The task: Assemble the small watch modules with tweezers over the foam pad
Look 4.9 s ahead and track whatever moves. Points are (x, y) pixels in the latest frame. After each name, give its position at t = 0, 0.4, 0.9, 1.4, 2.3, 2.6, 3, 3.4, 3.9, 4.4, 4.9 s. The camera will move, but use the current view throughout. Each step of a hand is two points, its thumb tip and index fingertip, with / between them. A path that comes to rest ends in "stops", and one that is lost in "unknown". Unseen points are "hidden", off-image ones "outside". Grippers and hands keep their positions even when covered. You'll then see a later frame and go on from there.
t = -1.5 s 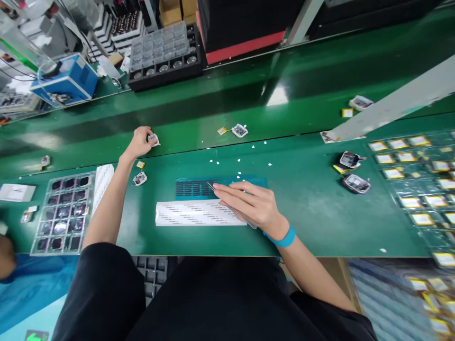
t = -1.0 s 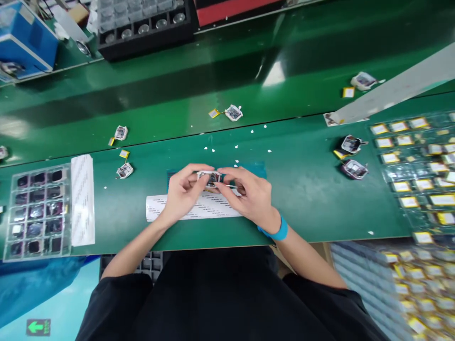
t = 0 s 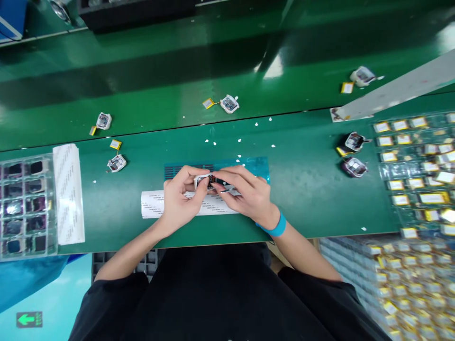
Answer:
metal tweezers: (227, 191) (228, 194) (228, 194) (227, 202) (247, 193) (244, 198) (248, 194) (241, 190) (242, 188) (233, 191) (226, 199)
white watch module with yellow battery: (204, 181) (204, 181) (205, 182) (204, 183) (211, 191) (210, 191) (212, 192) (212, 189) (210, 189) stops
left hand: (209, 179)/(208, 176) (207, 180)/(207, 176) (208, 182)/(207, 179) (208, 183)/(208, 180) (219, 188)/(221, 184) (221, 188)/(219, 185) (220, 189)/(223, 185) (216, 186)/(219, 182) (216, 186)/(219, 182) (217, 184)/(212, 176) (213, 184)/(206, 181)
right hand: (216, 183)/(212, 176) (216, 182)/(210, 178) (216, 182)/(212, 179) (219, 184)/(211, 179) (225, 180)/(220, 181) (232, 181)/(218, 179) (224, 186)/(218, 181) (225, 182)/(217, 178) (223, 182)/(215, 178) (230, 178)/(213, 174) (236, 182)/(208, 177)

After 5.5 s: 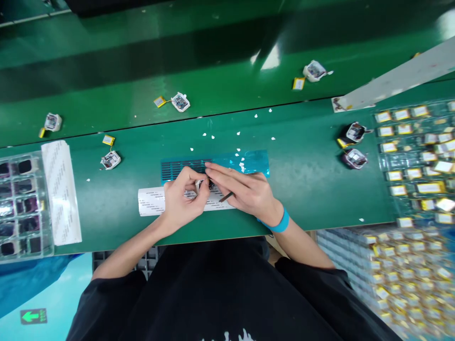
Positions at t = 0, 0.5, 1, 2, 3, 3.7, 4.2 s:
metal tweezers: (226, 197) (225, 201) (227, 203) (243, 176) (273, 189) (275, 192) (269, 191)
white watch module with yellow battery: (204, 185) (206, 182) (206, 182) (210, 183) (227, 198) stops
left hand: (207, 181)/(204, 183) (209, 181)/(205, 180) (209, 180)/(208, 178) (215, 183)/(213, 174) (228, 200)/(234, 198) (233, 209)/(239, 187) (230, 209)/(237, 184)
right hand: (223, 181)/(204, 172) (227, 183)/(208, 172) (218, 188)/(208, 176) (213, 176)/(211, 177) (256, 185)/(250, 187) (258, 187)/(249, 192) (250, 185)/(239, 190)

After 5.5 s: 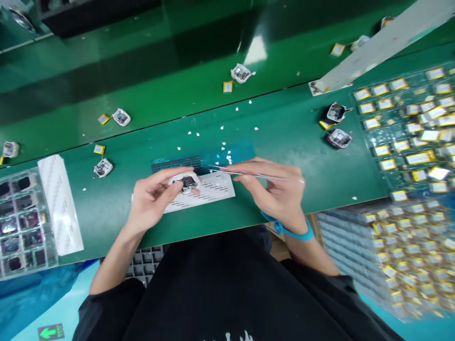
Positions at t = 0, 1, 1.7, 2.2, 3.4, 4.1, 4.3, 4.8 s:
metal tweezers: (250, 174) (221, 158) (226, 164) (225, 169) (208, 194) (213, 184) stops
white watch module with yellow battery: (186, 181) (189, 170) (151, 152) hidden (159, 158) (161, 158) (163, 157) (102, 115)
white watch module with yellow battery: (122, 117) (122, 117) (122, 117) (122, 117) (122, 117) (122, 117) (122, 117) (117, 133)
left hand: (184, 182)/(191, 169) (192, 171)/(198, 169) (171, 152)/(173, 151) (132, 144)/(141, 141) (174, 162)/(166, 165) (180, 158)/(175, 155) (181, 160)/(176, 156) (103, 114)/(105, 122)
right hand: (236, 172)/(223, 169) (208, 158)/(199, 158) (214, 157)/(197, 150) (215, 161)/(201, 154) (194, 184)/(184, 186) (199, 178)/(187, 174) (202, 175)/(188, 173) (202, 175)/(188, 169)

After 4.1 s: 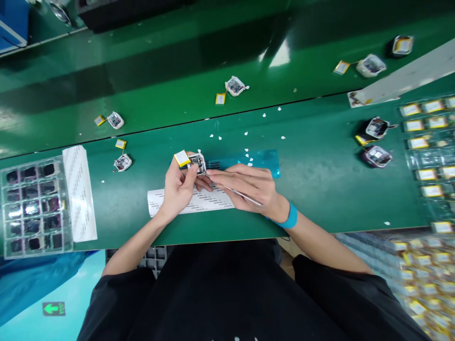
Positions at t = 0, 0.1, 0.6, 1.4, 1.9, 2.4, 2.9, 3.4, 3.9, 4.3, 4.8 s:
metal tweezers: (237, 192) (239, 187) (240, 190) (244, 175) (244, 182) (242, 185) (232, 190) (229, 188) (221, 194) (251, 160) (247, 170)
white watch module with yellow battery: (197, 164) (199, 163) (134, 112) (120, 119) stops
white watch module with yellow battery: (115, 120) (115, 120) (125, 133) (134, 145) (131, 135) (221, 185) (213, 180) (212, 185) (204, 184) (208, 179) (214, 182)
left hand: (204, 162)/(197, 158) (205, 164)/(198, 158) (127, 109)/(128, 118) (125, 131)/(132, 123) (138, 138)/(141, 135) (218, 179)/(222, 177) (212, 182)/(221, 178) (213, 187)/(223, 179) (210, 190)/(220, 173) (209, 179)/(219, 173) (219, 181)/(224, 175)
right hand: (221, 184)/(210, 180) (225, 181)/(212, 178) (225, 181)/(216, 176) (240, 176)/(224, 167) (241, 178)/(222, 170) (226, 181)/(221, 171) (222, 185)/(213, 177) (221, 183)/(215, 179) (227, 179)/(212, 179) (226, 170)/(229, 173) (223, 177)/(226, 180)

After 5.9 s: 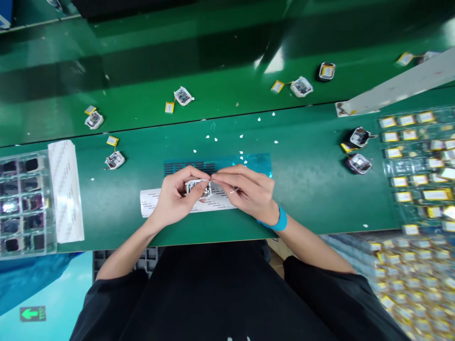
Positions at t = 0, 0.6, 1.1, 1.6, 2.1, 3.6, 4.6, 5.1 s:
metal tweezers: (233, 190) (238, 178) (228, 187) (222, 186) (217, 198) (274, 193) (264, 196) (267, 200)
white watch module with yellow battery: (198, 188) (201, 180) (204, 182) (204, 179) (202, 181) (223, 198) (226, 199) (227, 199)
left hand: (212, 182)/(210, 182) (207, 180)/(209, 171) (208, 183)/(213, 174) (206, 182)/(200, 174) (205, 183)/(199, 179) (226, 197)/(228, 196) (231, 211)/(237, 190) (226, 207)/(237, 188)
right hand: (221, 179)/(210, 179) (227, 169)/(218, 165) (221, 173)/(213, 171) (228, 171)/(213, 169) (223, 180)/(201, 175) (265, 185)/(254, 195) (254, 189)/(240, 193) (251, 194)/(238, 197)

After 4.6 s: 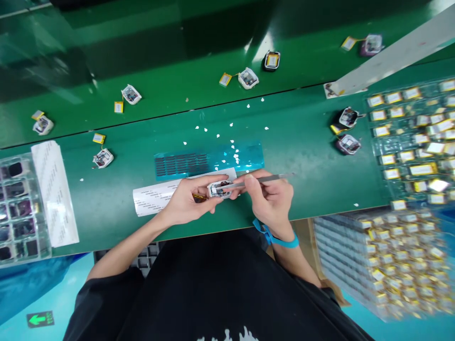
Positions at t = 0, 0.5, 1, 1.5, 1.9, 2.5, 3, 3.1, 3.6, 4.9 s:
metal tweezers: (255, 182) (258, 186) (242, 160) (230, 157) (228, 159) (231, 159) (232, 153) (242, 147) (232, 185) (219, 196)
white watch module with yellow battery: (219, 189) (219, 190) (205, 173) (205, 170) (214, 173) (198, 164) (204, 171) (203, 172) (187, 153) (182, 155)
left hand: (224, 200)/(229, 179) (220, 197)/(229, 178) (198, 175)/(209, 167) (200, 174)/(208, 171) (205, 176)/(213, 174) (188, 166)/(196, 163) (194, 172)/(203, 172) (197, 175)/(206, 175) (185, 153)/(188, 157) (186, 155)/(180, 158)
right hand: (245, 176)/(232, 182) (242, 181)/(230, 186) (227, 162)/(217, 161) (216, 158)/(208, 155) (216, 157)/(206, 155) (218, 163)/(206, 160) (224, 155)/(210, 155) (230, 149)/(216, 146) (217, 177)/(199, 178) (205, 181)/(195, 179)

